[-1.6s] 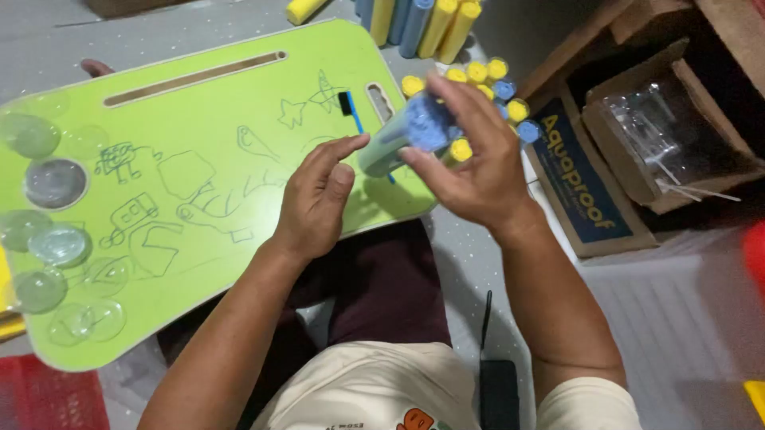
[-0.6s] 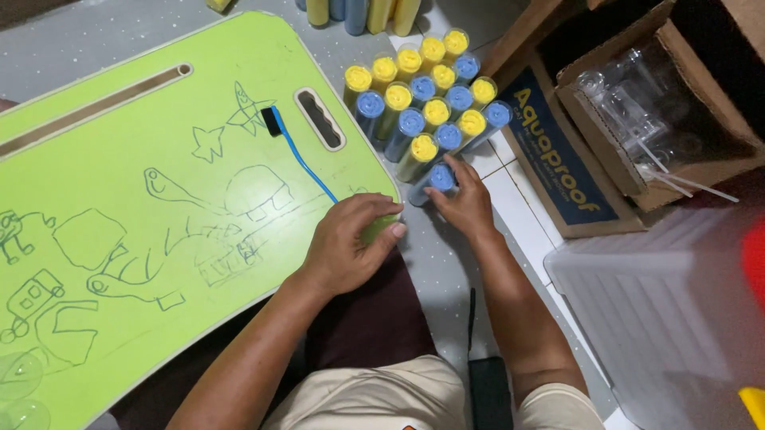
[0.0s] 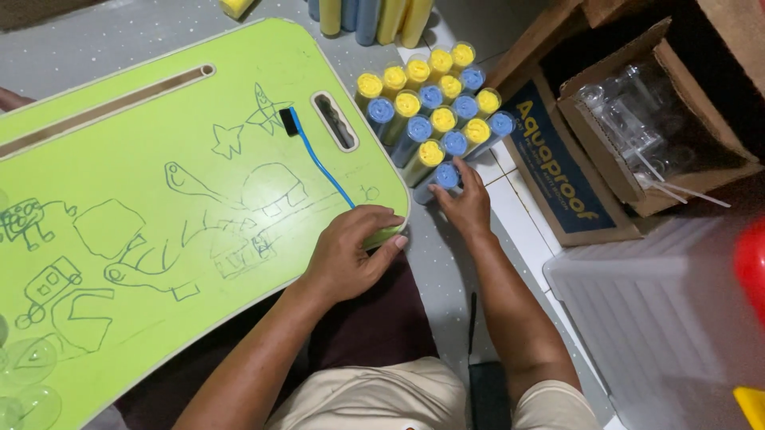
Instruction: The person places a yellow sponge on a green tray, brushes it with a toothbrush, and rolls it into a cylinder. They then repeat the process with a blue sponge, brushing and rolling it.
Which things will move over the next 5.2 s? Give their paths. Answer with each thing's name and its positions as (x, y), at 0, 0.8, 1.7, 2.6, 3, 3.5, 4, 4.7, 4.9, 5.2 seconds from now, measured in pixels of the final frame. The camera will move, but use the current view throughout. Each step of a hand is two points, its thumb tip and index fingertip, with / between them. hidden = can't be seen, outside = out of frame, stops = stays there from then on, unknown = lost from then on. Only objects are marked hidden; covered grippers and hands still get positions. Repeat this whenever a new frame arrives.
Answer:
clear tube with rolled blue cloth: (441, 180) (440, 180) (442, 180) (418, 190) stops
left hand: (403, 238)/(402, 220) (445, 244)/(448, 227) (455, 238)/(451, 224) outside outside outside outside outside outside outside
right hand: (431, 190)/(456, 159) (422, 189)/(452, 161) (424, 194)/(455, 158) outside outside outside outside outside outside outside

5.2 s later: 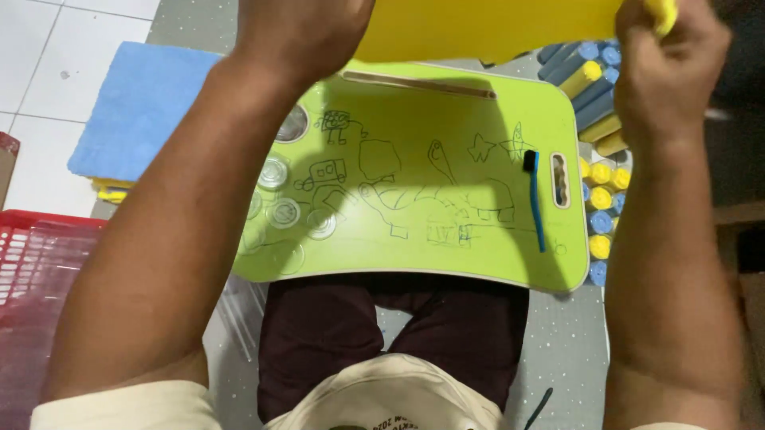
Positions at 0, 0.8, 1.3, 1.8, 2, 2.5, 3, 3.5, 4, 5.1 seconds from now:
yellow sponge cloth: (490, 26) (418, 173) (420, 176) (426, 186) stops
blue toothbrush: (534, 201) (534, 201) (534, 201) (534, 201) (530, 193) (541, 185) (366, 256) (527, 281) (366, 254) (366, 229)
left hand: (361, 74)/(380, 40) (353, 260)/(356, 220) (337, 123)/(330, 95) (337, 136)/(326, 112) (370, 198)/(364, 164) (359, 254)/(353, 215) (345, 261)/(340, 218) (342, 264)/(337, 221) (346, 262)/(341, 210) (346, 246)/(340, 202)
right hand: (630, 10)/(632, 40) (489, 259)/(479, 239) (482, 269)/(485, 242) (489, 278)/(496, 250) (525, 243)/(528, 227) (552, 217)/(554, 215) (399, 294)/(381, 270) (537, 324)/(536, 300) (401, 292)/(381, 269) (396, 269)/(378, 249)

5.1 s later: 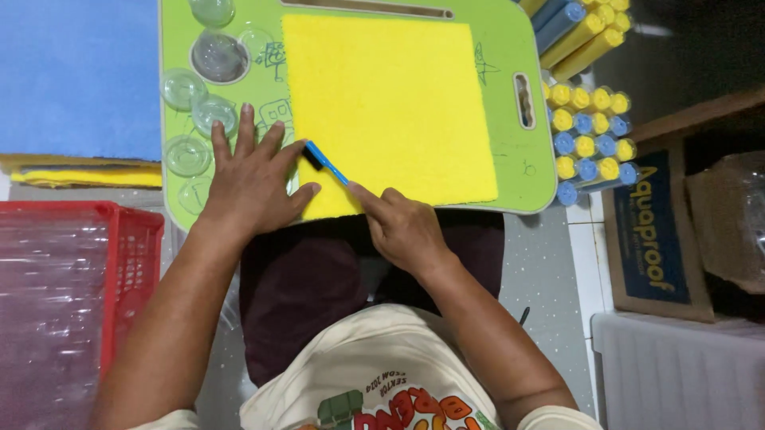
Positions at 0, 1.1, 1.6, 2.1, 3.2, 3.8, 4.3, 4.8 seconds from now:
blue toothbrush: (335, 172) (352, 155) (522, 155) (354, 158) (390, 165) (476, 136) (417, 154) (489, 129)
left hand: (316, 190)/(302, 144) (321, 182)/(314, 158) stops
right hand: (372, 207)/(351, 189) (387, 193)/(366, 170) (534, 196)/(528, 170) (387, 194)/(370, 175) (419, 204)/(405, 183) (491, 185)/(485, 162) (443, 196)/(429, 172) (501, 181)/(495, 153)

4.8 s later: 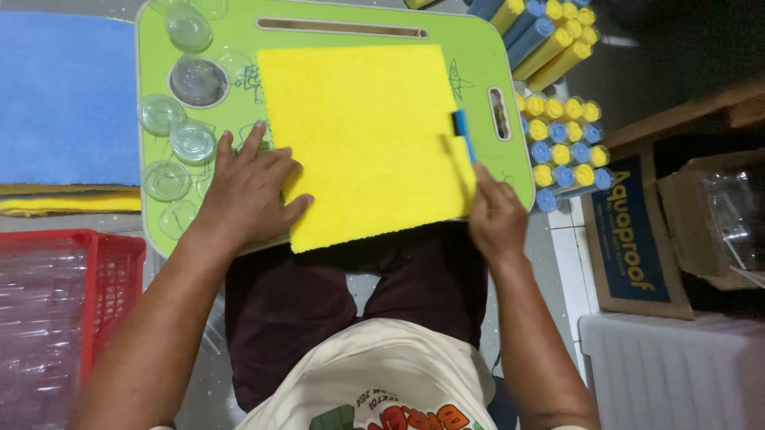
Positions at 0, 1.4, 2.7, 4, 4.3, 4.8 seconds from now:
blue toothbrush: (467, 143) (349, 145) (465, 121) (418, 79) (298, 87) (452, 78)
left hand: (308, 198)/(298, 173) (301, 185)/(294, 159) (298, 164)/(293, 138) (295, 131)/(288, 109) (297, 126)/(284, 94) (298, 125)/(282, 92)
right hand: (481, 193)/(474, 166) (382, 180)/(361, 160) (480, 160)/(474, 137) (434, 130)/(426, 104) (328, 124)/(310, 104) (469, 115)/(458, 93)

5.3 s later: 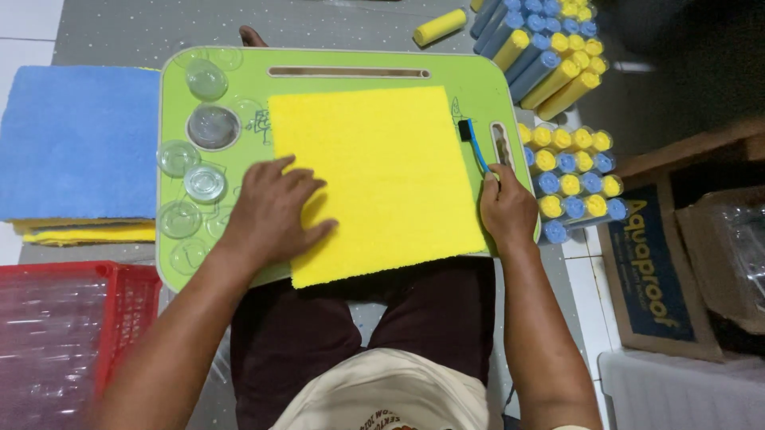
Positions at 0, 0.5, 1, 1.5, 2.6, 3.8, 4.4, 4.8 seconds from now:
yellow sponge cloth: (374, 182) (374, 182) (371, 182) (373, 149) (374, 136) (395, 166) (389, 149) (389, 149)
blue toothbrush: (476, 149) (478, 180) stops
left hand: (330, 225)/(323, 185) (315, 281)/(317, 268) (300, 277)/(298, 268) (289, 169)/(286, 165) (351, 136)/(329, 113) (414, 144)/(405, 119) (402, 205)/(389, 170) (357, 225)/(348, 196)
right hand: (490, 178)/(489, 168) (470, 242)/(484, 223) (454, 262)/(452, 255) (477, 154)/(477, 148) (433, 106)/(436, 97) (432, 239)/(431, 221) (399, 213)/(403, 182) (373, 206)/(369, 177)

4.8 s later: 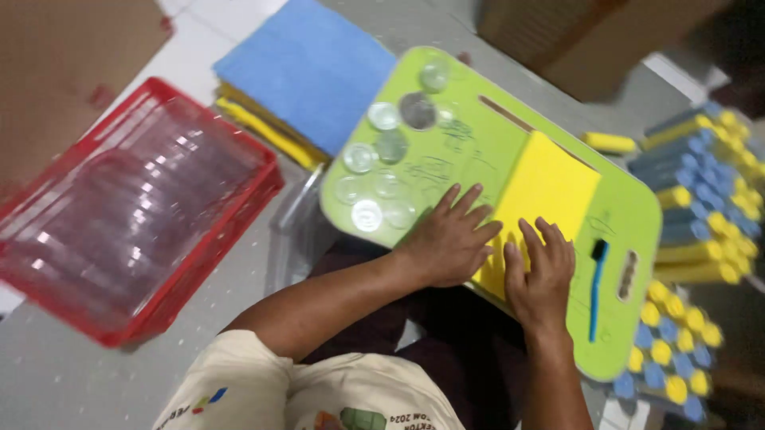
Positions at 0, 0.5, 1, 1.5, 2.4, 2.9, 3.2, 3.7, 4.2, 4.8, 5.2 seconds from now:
yellow sponge cloth: (538, 209) (538, 209) (538, 209) (538, 209) (538, 209) (538, 209) (538, 209) (528, 227) (536, 231) (531, 210) (535, 211)
empty clear plastic tube: hidden hidden hidden (114, 177) (474, 170) (444, 161) (463, 176) stops
left hand: (493, 253)/(502, 227) (217, 249)/(208, 229) (156, 245)/(124, 219) (159, 236)/(126, 214) (459, 227)/(460, 192) (468, 202)/(469, 180) (476, 224)/(474, 195) (454, 289)/(486, 272) (502, 285)/(498, 273) (534, 193)/(515, 188) (538, 195)/(552, 179)
right hand: (509, 247)/(521, 224) (252, 223)/(237, 202) (179, 218)/(142, 200) (134, 198)/(104, 192) (475, 215)/(477, 191) (426, 232)/(431, 212) (487, 291)/(504, 264) (513, 320)/(521, 297) (554, 315)/(552, 301) (578, 219)/(579, 213) (578, 216)/(577, 221)

